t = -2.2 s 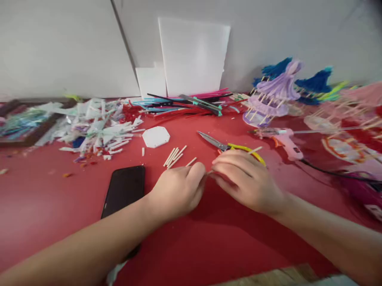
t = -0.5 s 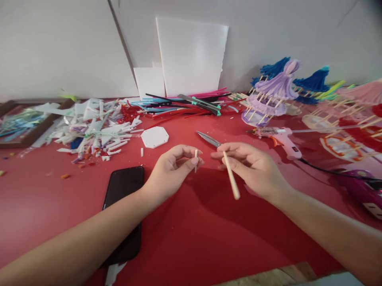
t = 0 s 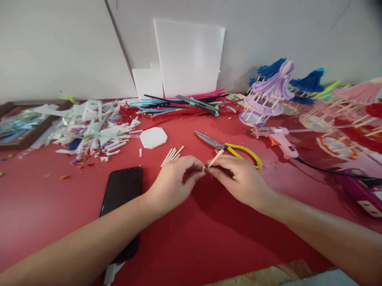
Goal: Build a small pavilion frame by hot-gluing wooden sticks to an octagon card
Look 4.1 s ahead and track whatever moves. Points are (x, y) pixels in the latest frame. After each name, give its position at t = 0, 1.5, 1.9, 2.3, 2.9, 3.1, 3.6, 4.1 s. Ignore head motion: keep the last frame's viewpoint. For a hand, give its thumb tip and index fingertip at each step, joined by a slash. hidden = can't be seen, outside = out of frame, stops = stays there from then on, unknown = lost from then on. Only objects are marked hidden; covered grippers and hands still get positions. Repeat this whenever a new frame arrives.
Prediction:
long wooden stick: (215, 159) (232, 152) (229, 153) (228, 154) (222, 156) (215, 161) (209, 160) (211, 163)
short wooden stick piece: (204, 168) (160, 140) hidden hidden hidden hidden hidden hidden
left hand: (200, 173)/(204, 173) (158, 145)/(164, 143) (167, 156)/(166, 153) (172, 154)/(167, 147) (193, 160)/(188, 152) (211, 178)/(205, 173) (209, 175)/(207, 177) (207, 178)/(205, 179)
right hand: (211, 169)/(205, 171) (214, 165)/(212, 167) (211, 166)/(211, 170) (212, 167)/(211, 171) (207, 171)/(209, 177) (207, 176)/(211, 185) (206, 180)/(207, 184) (210, 177)/(206, 180)

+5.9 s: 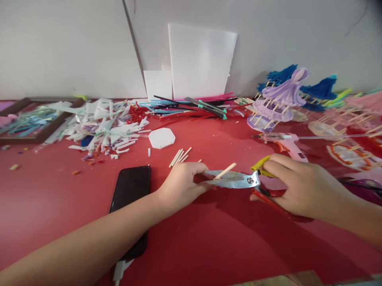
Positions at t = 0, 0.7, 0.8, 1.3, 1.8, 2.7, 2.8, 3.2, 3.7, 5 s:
long wooden stick: (224, 172) (226, 171) (227, 164) (235, 109) (215, 144) (223, 155) (223, 154) (229, 156) (230, 157) (210, 166)
scissors with yellow and red handles: (249, 180) (250, 182) (249, 179) (254, 139) (235, 165) (228, 173) (229, 172) (231, 172) (231, 174) (240, 159)
left hand: (214, 184)/(213, 183) (213, 184)/(212, 185) (214, 181)/(211, 182) (200, 166)/(198, 159) (207, 166)/(206, 167) (211, 172)/(211, 175) (208, 173)/(211, 175) (205, 174)/(212, 178) (207, 172)/(211, 177) (210, 165)/(210, 172)
right hand: (252, 189)/(264, 177) (253, 185)/(267, 182) (250, 182)/(264, 180) (239, 154)/(263, 160) (232, 180)/(238, 171) (239, 184)/(232, 175) (236, 180)/(233, 173) (232, 182)/(232, 174) (232, 185)/(230, 176) (239, 175)/(238, 173)

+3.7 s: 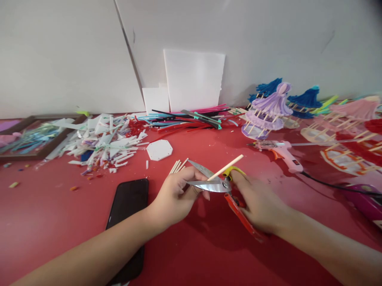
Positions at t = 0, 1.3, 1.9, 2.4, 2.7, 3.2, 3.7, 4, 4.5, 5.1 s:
long wooden stick: (224, 168) (206, 178) (202, 174) (201, 174) (201, 173) (193, 169) (191, 174) (190, 177) (192, 176) hidden
scissors with yellow and red handles: (226, 185) (233, 170) (227, 179) (226, 181) (225, 170) (231, 152) (231, 145) (230, 146) stops
black and teal utility knife: (205, 119) (205, 119) (205, 119) (205, 119) (205, 119) (205, 119) (205, 119) (205, 119) (205, 119) (197, 117)
left hand: (203, 184)/(207, 189) (206, 176)/(207, 184) (196, 175)/(203, 181) (197, 177)/(202, 184) (200, 171)/(202, 182) (200, 179)/(188, 188) unknown
right hand: (230, 196)/(227, 187) (237, 186)/(235, 183) (234, 187)/(232, 181) (238, 183)/(235, 186) (225, 179)/(230, 174) (236, 164)/(238, 161) (236, 157)/(233, 159) (238, 158)/(233, 157) (217, 133)/(215, 130) (202, 122)/(204, 117)

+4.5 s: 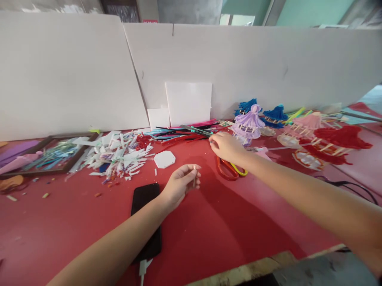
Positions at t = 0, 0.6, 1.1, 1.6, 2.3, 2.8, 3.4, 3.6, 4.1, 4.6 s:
long wooden stick: (195, 177) hidden hidden (192, 174) (206, 182) (210, 187) stops
black and teal utility knife: (200, 131) (195, 131) (199, 124) (212, 178) (216, 187) (218, 187) stops
left hand: (199, 170)/(199, 170) (200, 170)/(200, 179) (200, 170)/(202, 179) (195, 172)/(198, 179) (205, 183)/(206, 192) (204, 191)/(209, 197) (202, 194)/(209, 197) (203, 193)/(210, 196) (208, 192)/(214, 194) (205, 192)/(215, 195)
right hand: (211, 144)/(209, 141) (198, 135)/(200, 130) (204, 133)/(204, 123) (215, 184)/(207, 176) (213, 195)/(212, 188) (213, 193)/(214, 193) (212, 194)/(218, 195) (212, 193)/(218, 194) (215, 193)/(219, 192) (215, 194)/(219, 194)

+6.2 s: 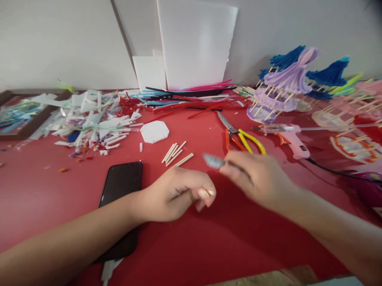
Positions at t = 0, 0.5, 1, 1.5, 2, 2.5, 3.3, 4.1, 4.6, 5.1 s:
long wooden stick: (209, 192) (210, 183) (210, 175) (210, 176) (211, 181) (211, 185) (203, 163) (206, 173) (209, 176) (210, 178)
black and teal utility knife: (228, 166) (229, 178) (226, 184) (226, 185) (229, 189) (240, 158) (239, 185) (226, 186) (225, 187) (222, 186)
left hand: (206, 191)/(206, 208) (208, 177)/(210, 190) (198, 182)/(209, 193) (195, 184)/(209, 194) (196, 188)/(205, 200) (208, 187)/(209, 207) (209, 164)/(200, 165) (201, 178)/(203, 188) (196, 185)/(208, 191) (194, 185)/(209, 191)
right hand: (224, 167)/(238, 173) (219, 184)/(224, 185) (213, 190)/(224, 192) (213, 190)/(226, 193) (214, 195)/(229, 198) (229, 165)/(233, 170) (230, 175)/(220, 180) (214, 192)/(219, 190) (216, 189)/(223, 193) (215, 190)/(222, 193)

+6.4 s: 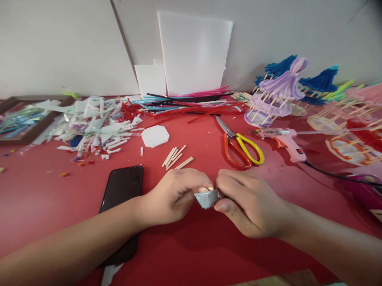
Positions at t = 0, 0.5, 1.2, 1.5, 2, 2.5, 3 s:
long wooden stick: (210, 188) (212, 207) (209, 182) (210, 184) (210, 185) (211, 186) (210, 190)
black and teal utility knife: (220, 195) (238, 145) (221, 191) (221, 191) (220, 193) (221, 194) (222, 197)
left hand: (204, 190)/(207, 202) (202, 193)/(208, 211) (195, 185)/(209, 193) (197, 186)/(211, 195) (195, 188)/(210, 196) (196, 190)/(208, 199) (200, 193)/(208, 205)
right hand: (216, 202)/(226, 203) (233, 161)/(243, 173) (215, 195)/(224, 201) (214, 196)/(224, 202) (215, 198)/(224, 204) (214, 198)/(224, 204) (214, 204)/(229, 209)

